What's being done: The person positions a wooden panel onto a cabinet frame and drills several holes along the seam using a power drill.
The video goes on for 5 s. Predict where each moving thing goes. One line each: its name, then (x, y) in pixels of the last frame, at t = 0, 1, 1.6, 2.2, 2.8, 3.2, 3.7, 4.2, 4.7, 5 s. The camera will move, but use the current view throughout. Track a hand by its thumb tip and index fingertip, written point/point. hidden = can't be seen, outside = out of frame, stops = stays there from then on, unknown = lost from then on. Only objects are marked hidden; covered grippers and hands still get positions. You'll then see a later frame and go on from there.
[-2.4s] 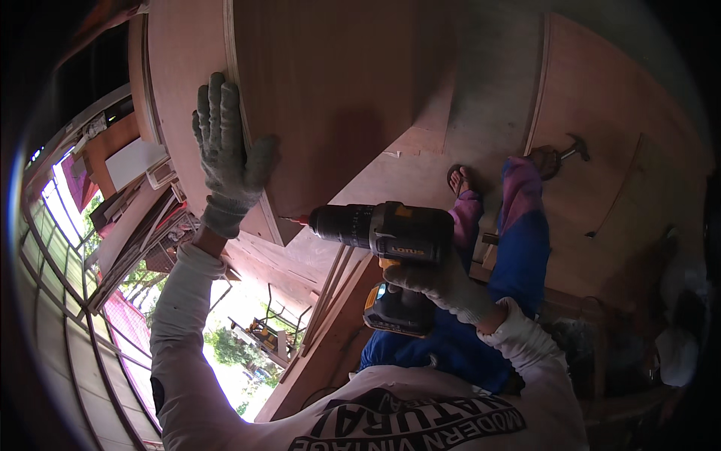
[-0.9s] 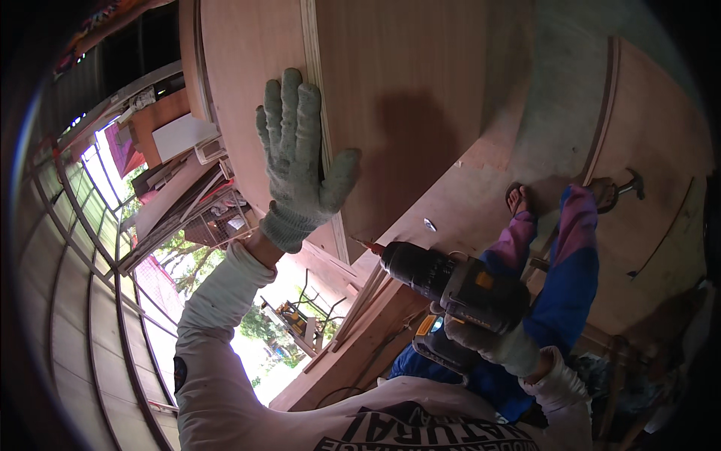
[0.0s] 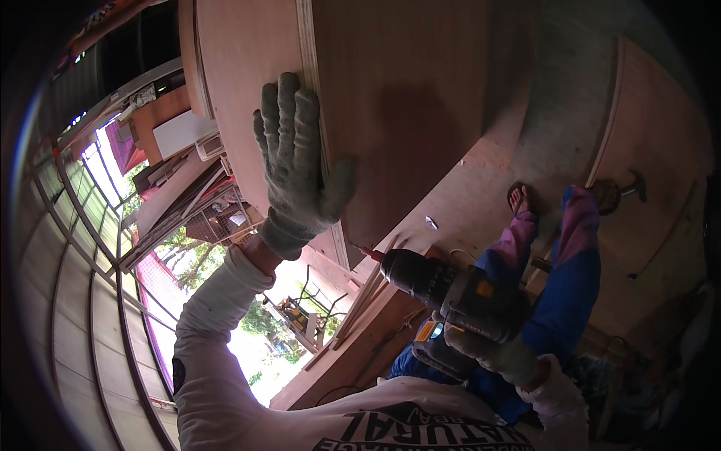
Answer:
black and yellow cordless drill: (464, 300) (458, 298) (456, 294) (453, 296) (453, 302) (454, 304) (455, 297) (453, 293) (448, 277) (539, 268)
right hand: (448, 340)/(451, 307) (443, 335)/(444, 301) (439, 330)/(439, 294) (442, 336)/(442, 287) (450, 334)/(436, 302) (451, 333)/(436, 303) (478, 282)/(432, 286) (463, 318)/(437, 278) (451, 316)/(443, 268) (527, 308)/(525, 281)

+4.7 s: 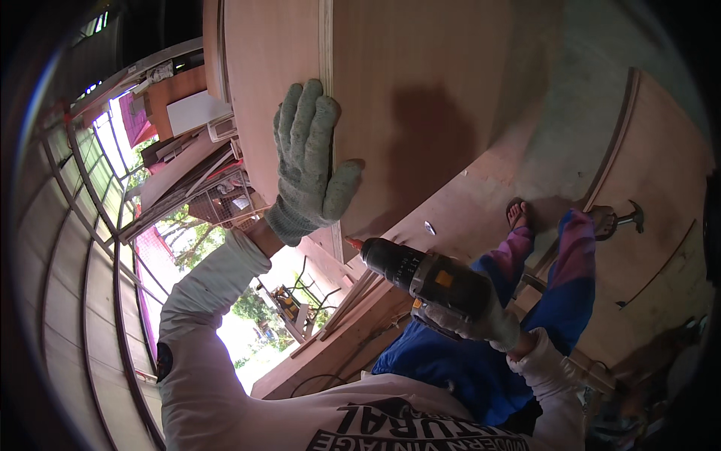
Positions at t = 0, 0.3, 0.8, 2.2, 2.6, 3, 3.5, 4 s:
black and yellow cordless drill: (434, 283) (523, 284) (582, 226) (535, 124) (534, 124) (530, 127) (538, 109) (530, 132)
left hand: (353, 162)/(331, 100) (355, 159)/(329, 100) (343, 140)/(311, 100) outside outside unknown
right hand: (432, 319)/(431, 274) (507, 321)/(508, 295) (562, 274)/(575, 217) (522, 189)/(510, 121) (527, 185)/(516, 131) (519, 189)/(513, 130) (534, 172)/(516, 112) (527, 192)/(512, 143)

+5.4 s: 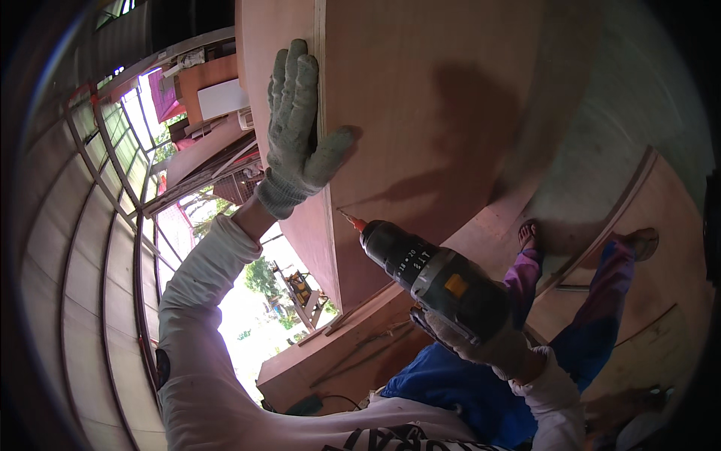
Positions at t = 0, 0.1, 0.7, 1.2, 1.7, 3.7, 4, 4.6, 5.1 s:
black and yellow cordless drill: (439, 288) (446, 282) (446, 283) (447, 292) (441, 291) (428, 305) (427, 307) (432, 307) (481, 262)
left hand: (349, 127)/(310, 56) (350, 126)/(309, 54) (357, 128)/(312, 54) (358, 126)/(312, 50) (353, 121)/(310, 48) (353, 130)/(311, 54) (352, 131)/(309, 53) (348, 136)/(313, 53) (356, 206)/(325, 157)
right hand: (431, 327)/(437, 271) (435, 323)/(439, 273) (428, 318)/(433, 281) (428, 326)/(434, 289) (428, 324)/(434, 288) (416, 329)/(424, 281) (427, 310)/(419, 287) (445, 299)/(418, 281) (457, 301)/(456, 271)

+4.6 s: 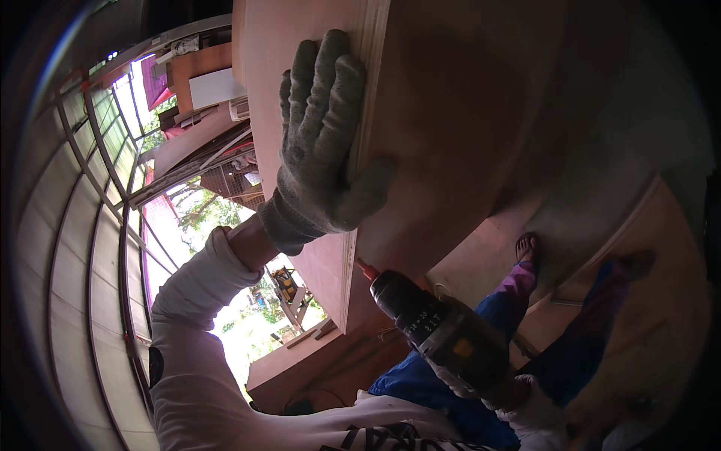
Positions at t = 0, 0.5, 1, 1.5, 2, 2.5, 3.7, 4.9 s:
black and yellow cordless drill: (446, 338) (494, 291) (498, 298) (512, 285) (504, 306) (501, 292) (497, 282) (520, 294)
left hand: (376, 162)/(347, 53) (374, 237)/(344, 184) (383, 277)/(356, 247) (379, 266)/(350, 239) (386, 252)/(360, 219) (387, 168)/(363, 101) (352, 235)/(318, 192) (379, 256)/(326, 204)
right hand: (460, 331)/(430, 311) (467, 328)/(468, 298) (472, 326)/(476, 299) (487, 314)/(484, 291) (474, 327)/(479, 290) (475, 320)/(480, 291) (473, 310)/(484, 279) (491, 320)/(498, 285)

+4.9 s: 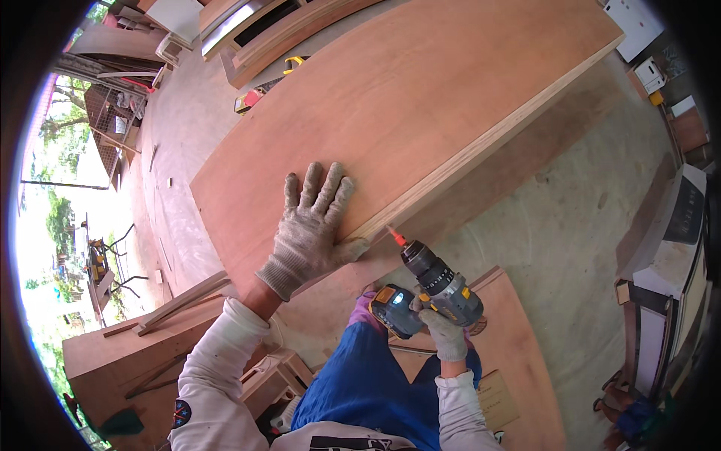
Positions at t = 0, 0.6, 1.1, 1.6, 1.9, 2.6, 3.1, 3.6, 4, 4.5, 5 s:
black and yellow cordless drill: (444, 295) (452, 303) (434, 302) (423, 295) (419, 296) (431, 307) (409, 318) (413, 317) (417, 317) (428, 308) (422, 308)
left hand: (359, 244)/(348, 182) (360, 255)/(373, 227) (374, 234)/(388, 199) (347, 244)/(359, 216) (341, 244)/(356, 215) (342, 243)/(358, 215) (344, 241)/(358, 212) (352, 242)/(365, 210) (350, 243)/(363, 211) (347, 244)/(360, 212) (346, 248)/(361, 216)
right hand: (420, 314)/(424, 291) (434, 320)/(432, 295) (429, 311)/(408, 302) (406, 314)/(418, 286) (399, 320)/(411, 296) (411, 330)/(419, 314) (420, 320)/(405, 315) (409, 337)/(408, 325) (394, 345)/(412, 317) (409, 330)/(416, 308) (403, 332)/(411, 314)

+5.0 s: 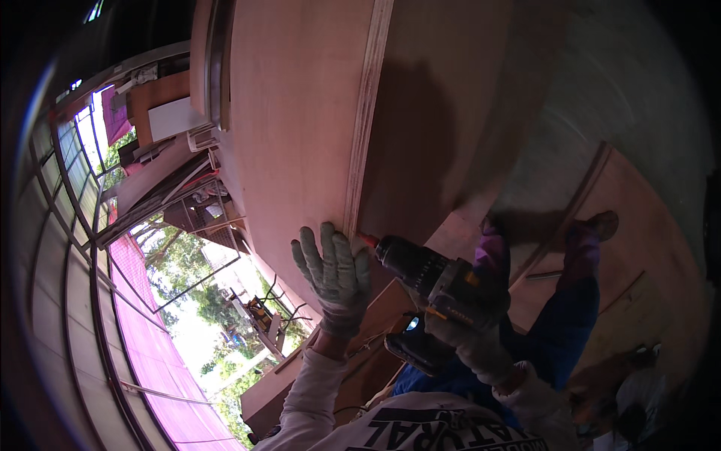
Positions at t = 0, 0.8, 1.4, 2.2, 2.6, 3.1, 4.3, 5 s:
black and yellow cordless drill: (451, 289) (486, 287) (504, 297) (503, 327) (498, 324) (493, 290) (470, 260) (461, 265)
left hand: (358, 253)/(338, 229) (369, 245)/(348, 223) (368, 235)/(350, 212) (370, 190)/(330, 141) (381, 166)/(329, 103) (412, 86)/(430, 34) (414, 136)/(432, 130) (423, 128)/(445, 114)
right hand: (431, 324)/(436, 301) (472, 317)/(468, 300) (480, 322)/(483, 311) (483, 347)/(493, 319) (478, 347)/(490, 320) (471, 316)/(480, 292) (452, 299)/(453, 276) (447, 300)/(448, 279)

